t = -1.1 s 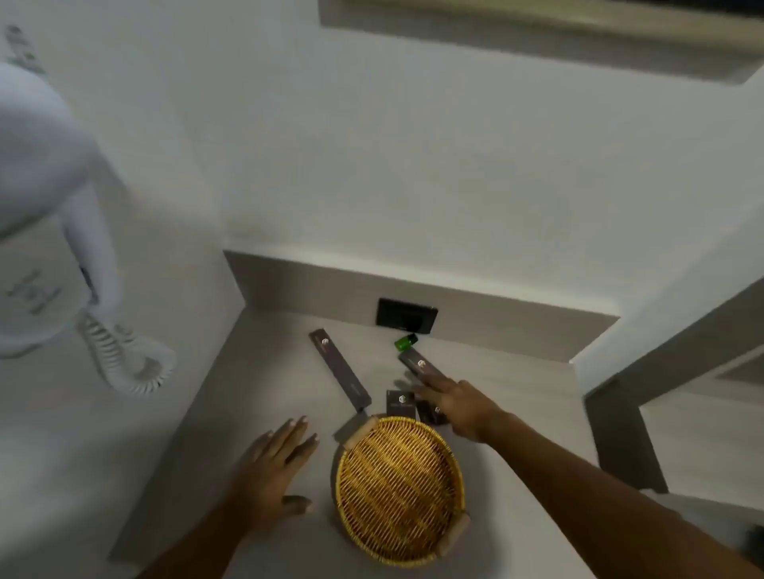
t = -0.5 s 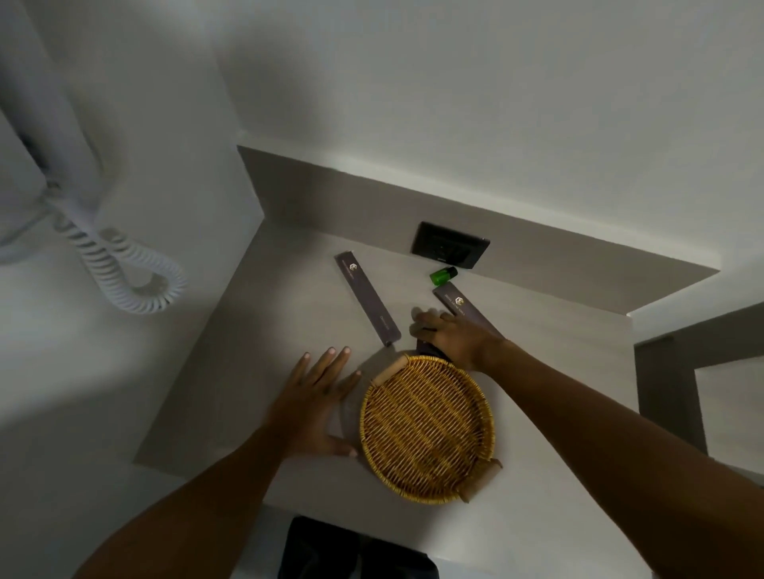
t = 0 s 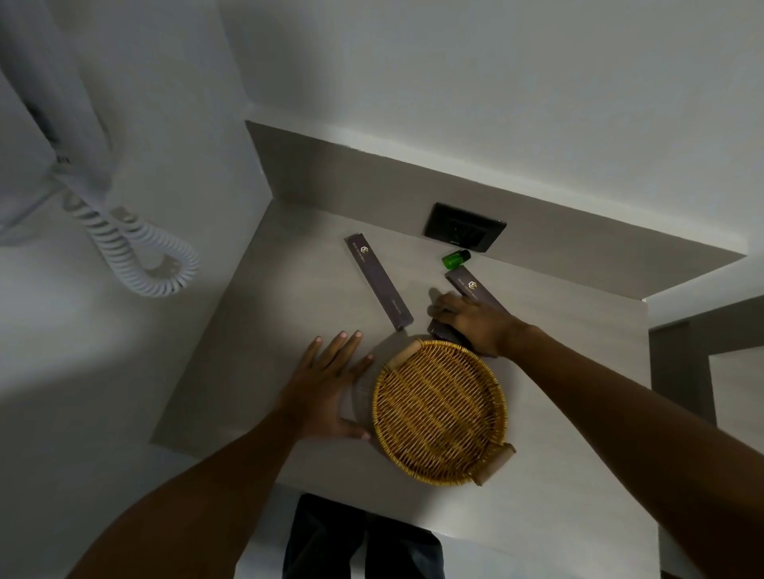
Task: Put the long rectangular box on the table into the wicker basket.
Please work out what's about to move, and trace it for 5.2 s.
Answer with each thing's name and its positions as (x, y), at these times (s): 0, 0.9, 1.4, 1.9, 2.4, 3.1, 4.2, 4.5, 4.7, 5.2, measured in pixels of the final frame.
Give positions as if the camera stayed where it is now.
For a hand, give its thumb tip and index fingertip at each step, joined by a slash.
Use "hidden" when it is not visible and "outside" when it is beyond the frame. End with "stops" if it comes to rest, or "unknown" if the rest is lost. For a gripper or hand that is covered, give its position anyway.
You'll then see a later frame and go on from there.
small square dark box: (444, 331) (412, 431) (403, 434) stops
small square dark box: (482, 342) (482, 342) (482, 342) (482, 341) (472, 342) (426, 418) stops
long rectangular brown box: (480, 295) (480, 295) (480, 295) (480, 295) (480, 295) (480, 295) (522, 370) (484, 422) (478, 424) (460, 428)
right hand: (449, 335)/(432, 308) (431, 432)/(401, 401) (414, 440)/(394, 404) (496, 360)/(493, 318) (475, 371)/(465, 333) (433, 435)/(416, 393) (527, 342)/(555, 328) (493, 386)/(531, 383) (494, 385)/(533, 392) (446, 328)/(474, 319)

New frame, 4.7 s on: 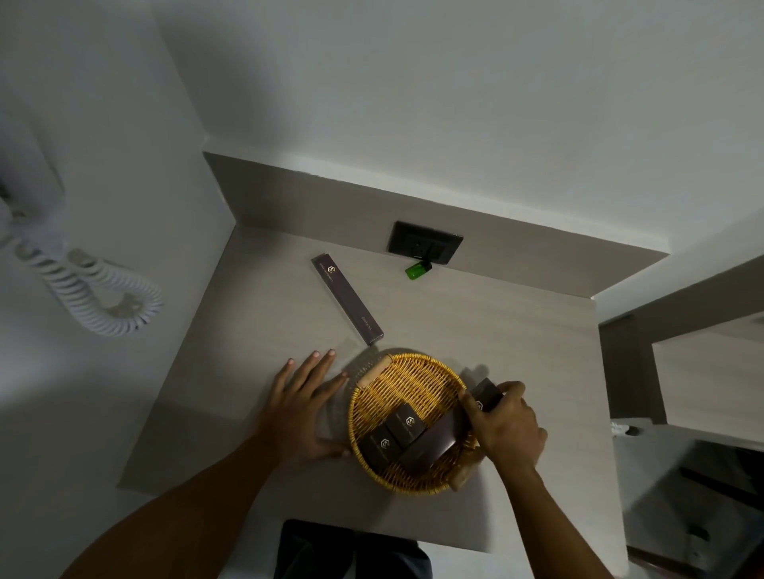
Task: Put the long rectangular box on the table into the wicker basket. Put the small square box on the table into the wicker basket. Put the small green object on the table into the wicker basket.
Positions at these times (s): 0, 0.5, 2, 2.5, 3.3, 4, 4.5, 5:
small square dark box: (380, 446) (380, 446) (380, 446) (380, 446) (380, 446) (380, 446) (380, 446) (392, 437)
long rectangular brown box: (449, 430) (433, 436) (433, 436) (433, 436) (433, 436) (433, 436) (433, 436) (452, 421)
long rectangular brown box: (347, 300) (347, 300) (443, 344) (392, 391) (399, 380) (399, 380) (399, 380) (390, 373)
small green bottle with black cap: (418, 270) (418, 270) (418, 270) (418, 270) (424, 277) (433, 395) (433, 395) (429, 378)
left hand: (354, 450)/(344, 372) (353, 447)/(343, 372) (354, 445)/(344, 371) (353, 444)/(342, 371) (351, 450)/(342, 371) (354, 447)/(343, 372) (357, 411)/(343, 366) (365, 378)/(355, 388)
right hand: (463, 390)/(500, 393) (413, 340)/(440, 329) (479, 333)/(461, 307) (422, 376)/(403, 355) (432, 284)/(428, 269) (426, 401)/(429, 387) (473, 451)/(486, 450) (474, 426)/(483, 420)

